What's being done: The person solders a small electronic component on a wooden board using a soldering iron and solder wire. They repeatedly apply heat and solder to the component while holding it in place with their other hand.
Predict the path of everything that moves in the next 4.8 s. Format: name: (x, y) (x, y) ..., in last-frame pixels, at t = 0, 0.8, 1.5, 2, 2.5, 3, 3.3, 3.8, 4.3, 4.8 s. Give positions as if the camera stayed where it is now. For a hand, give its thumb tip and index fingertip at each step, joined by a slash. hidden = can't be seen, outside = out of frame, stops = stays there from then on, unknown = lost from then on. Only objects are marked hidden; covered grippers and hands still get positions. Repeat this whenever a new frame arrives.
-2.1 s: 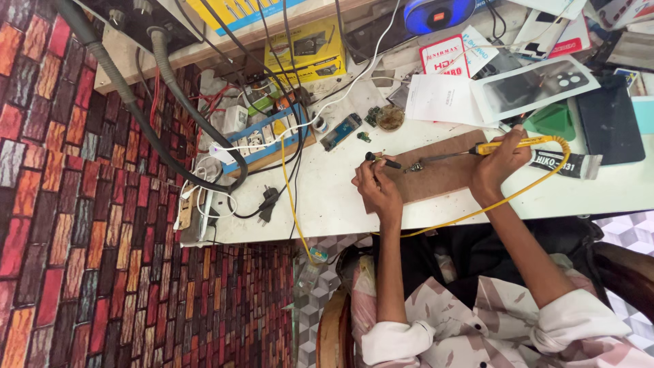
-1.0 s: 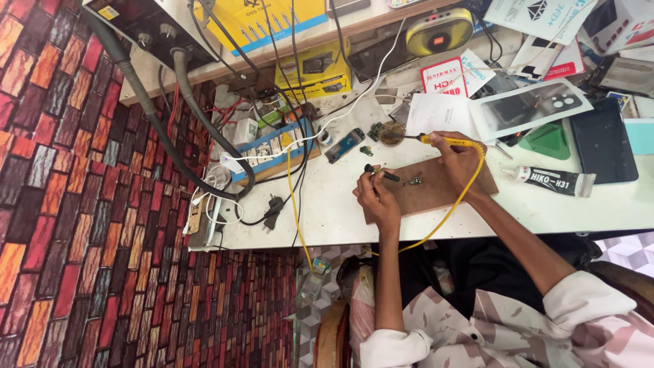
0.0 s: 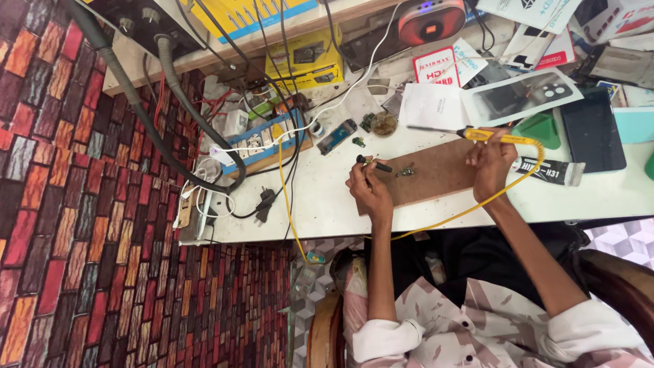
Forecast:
yellow soldering iron: (472, 134) (470, 155) (475, 159) (468, 156) (435, 147) (443, 146) (450, 151) (479, 146) (475, 148) (474, 149)
small black precision screwdriver: (375, 165) (376, 167) (378, 167) (377, 165) (378, 163) (378, 162) (379, 161) (381, 164) (385, 171) (361, 186)
left hand: (371, 169)/(371, 162) (371, 170)/(373, 165) (374, 172)/(375, 165) (373, 171)/(372, 163) (373, 167)/(372, 159) (372, 165)/(374, 158) (374, 164)/(375, 158) (375, 166)/(374, 161) (377, 171)/(380, 164) (355, 185)/(355, 183)
right hand: (499, 130)/(481, 134) (499, 136)/(486, 147) (502, 142)/(489, 155) (489, 133)/(484, 155) (425, 139)/(440, 141) (428, 152)/(451, 147) (442, 148)/(453, 154) (500, 140)/(484, 147) (496, 144)/(481, 148) (494, 143)/(481, 150)

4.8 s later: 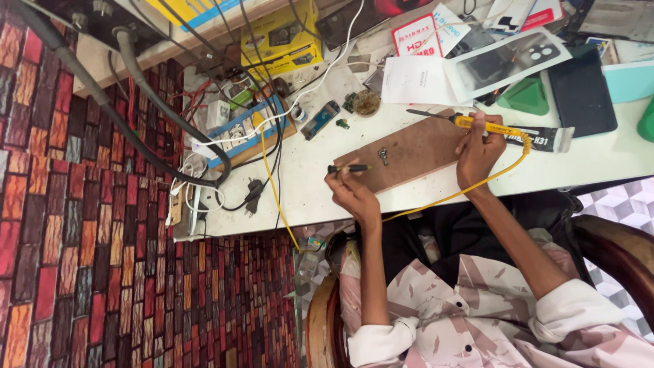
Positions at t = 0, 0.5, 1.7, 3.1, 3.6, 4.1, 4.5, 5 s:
yellow soldering iron: (463, 122) (461, 122) (462, 122) (460, 124) (462, 120) (452, 112) (454, 127) (455, 131)
small black precision screwdriver: (349, 169) (358, 168) (360, 164) (378, 157) (357, 158) (353, 140) (353, 146) (358, 145)
left hand: (344, 169)/(344, 166) (354, 170)/(353, 166) (355, 169)/(352, 163) (372, 159)/(373, 153) (351, 161)/(350, 154) (349, 139)/(351, 131) (347, 142)/(354, 139) (352, 141)/(358, 139)
right hand: (483, 114)/(470, 122) (480, 113)/(470, 122) (479, 112)/(468, 123) (478, 112)/(467, 124) (486, 110)/(470, 121) (478, 85)/(463, 109) (480, 103)/(467, 124) (481, 106)/(468, 124)

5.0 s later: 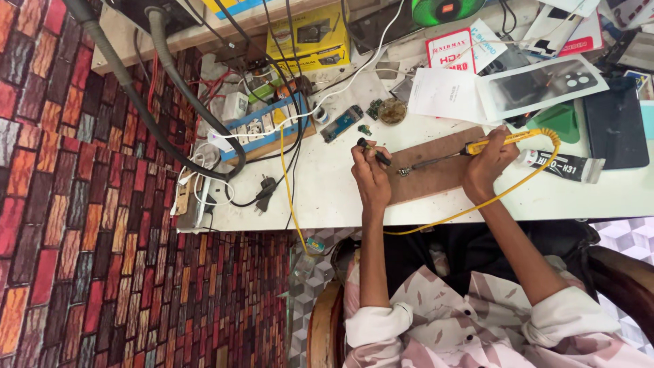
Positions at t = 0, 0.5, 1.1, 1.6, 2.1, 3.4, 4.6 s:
yellow soldering iron: (474, 148) (474, 146) (472, 144) (470, 145) (477, 122) (431, 110) (438, 111)
left hand: (370, 148)/(376, 146) (378, 150)/(382, 145) (377, 148)/(383, 142) (381, 146)/(384, 137) (386, 146)/(388, 134) (360, 153)/(362, 144) (379, 150)/(381, 142)
right hand: (504, 126)/(488, 143) (501, 122)/(484, 141) (502, 119)/(484, 141) (496, 121)/(479, 144) (505, 107)/(483, 124) (440, 103)/(436, 108) (447, 102)/(442, 115)

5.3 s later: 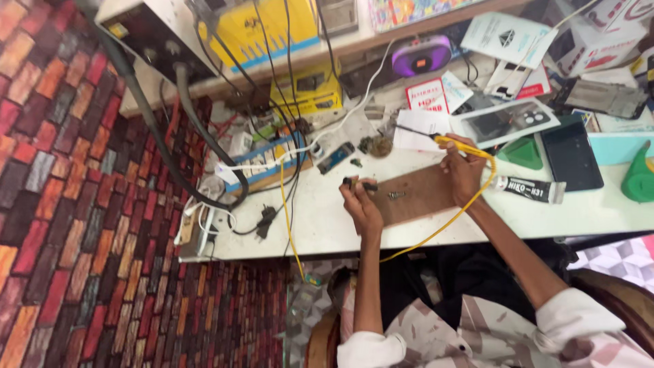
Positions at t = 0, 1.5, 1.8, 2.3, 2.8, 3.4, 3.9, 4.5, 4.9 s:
yellow soldering iron: (441, 140) (453, 174) (450, 175) (448, 177) (446, 176) (453, 180) stops
right hand: (451, 142)/(447, 135) (471, 155)/(461, 171) (468, 157)/(457, 172) (462, 160)/(458, 178) (462, 156)/(456, 170) (472, 163)/(465, 179) (472, 161)/(464, 177) (469, 164)/(464, 183) (475, 163)/(468, 178)

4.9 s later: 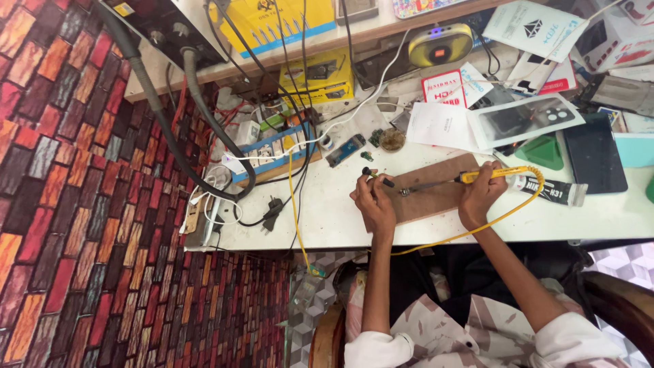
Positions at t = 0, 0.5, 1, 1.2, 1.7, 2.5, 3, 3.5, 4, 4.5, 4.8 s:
yellow soldering iron: (468, 178) (470, 176) (469, 178) (468, 177) (464, 176) (473, 168) (465, 138) (432, 147) (428, 145) (444, 141) (464, 155)
right hand: (490, 159)/(481, 175) (492, 160)/(480, 173) (491, 160)/(480, 174) (490, 160)/(481, 176) (484, 162)/(475, 178) (499, 150)/(486, 168) (481, 134)/(471, 140) (432, 148)/(435, 142) (428, 149)/(431, 142) (456, 136)/(446, 138) (493, 141)/(472, 152)

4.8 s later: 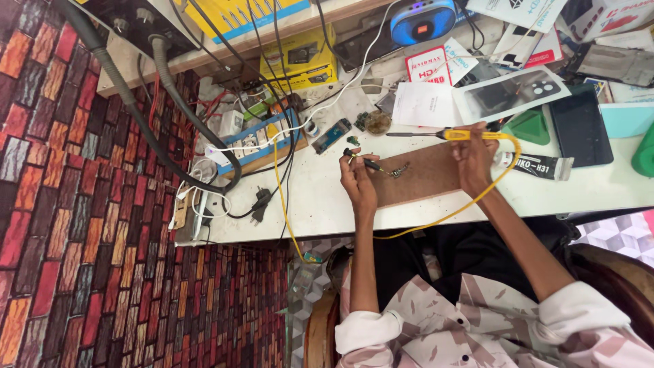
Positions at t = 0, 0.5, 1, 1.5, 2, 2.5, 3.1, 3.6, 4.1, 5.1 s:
yellow soldering iron: (452, 135) (467, 151) (466, 154) (464, 155) (459, 155) (461, 156) (459, 157) (458, 155) (459, 153) (464, 152)
small black precision screwdriver: (364, 160) (365, 161) (368, 161) (369, 162) (369, 160) (368, 160) (370, 159) (369, 159) (369, 156) (381, 164)
left hand: (359, 156)/(361, 150) (359, 157)/(362, 151) (362, 159)/(367, 157) (364, 161)/(370, 158) (366, 158)/(370, 156) (365, 157)/(371, 153) (365, 159)/(371, 151) (364, 157)/(370, 151) (365, 154)/(372, 149) (375, 162)/(382, 158)
right hand: (480, 119)/(460, 131) (494, 126)/(482, 148) (498, 129)/(478, 152) (500, 131)/(475, 153) (491, 133)/(470, 154) (496, 133)/(474, 155) (489, 135)/(468, 157) (488, 133)/(467, 153) (492, 129)/(470, 150) (506, 131)/(479, 150)

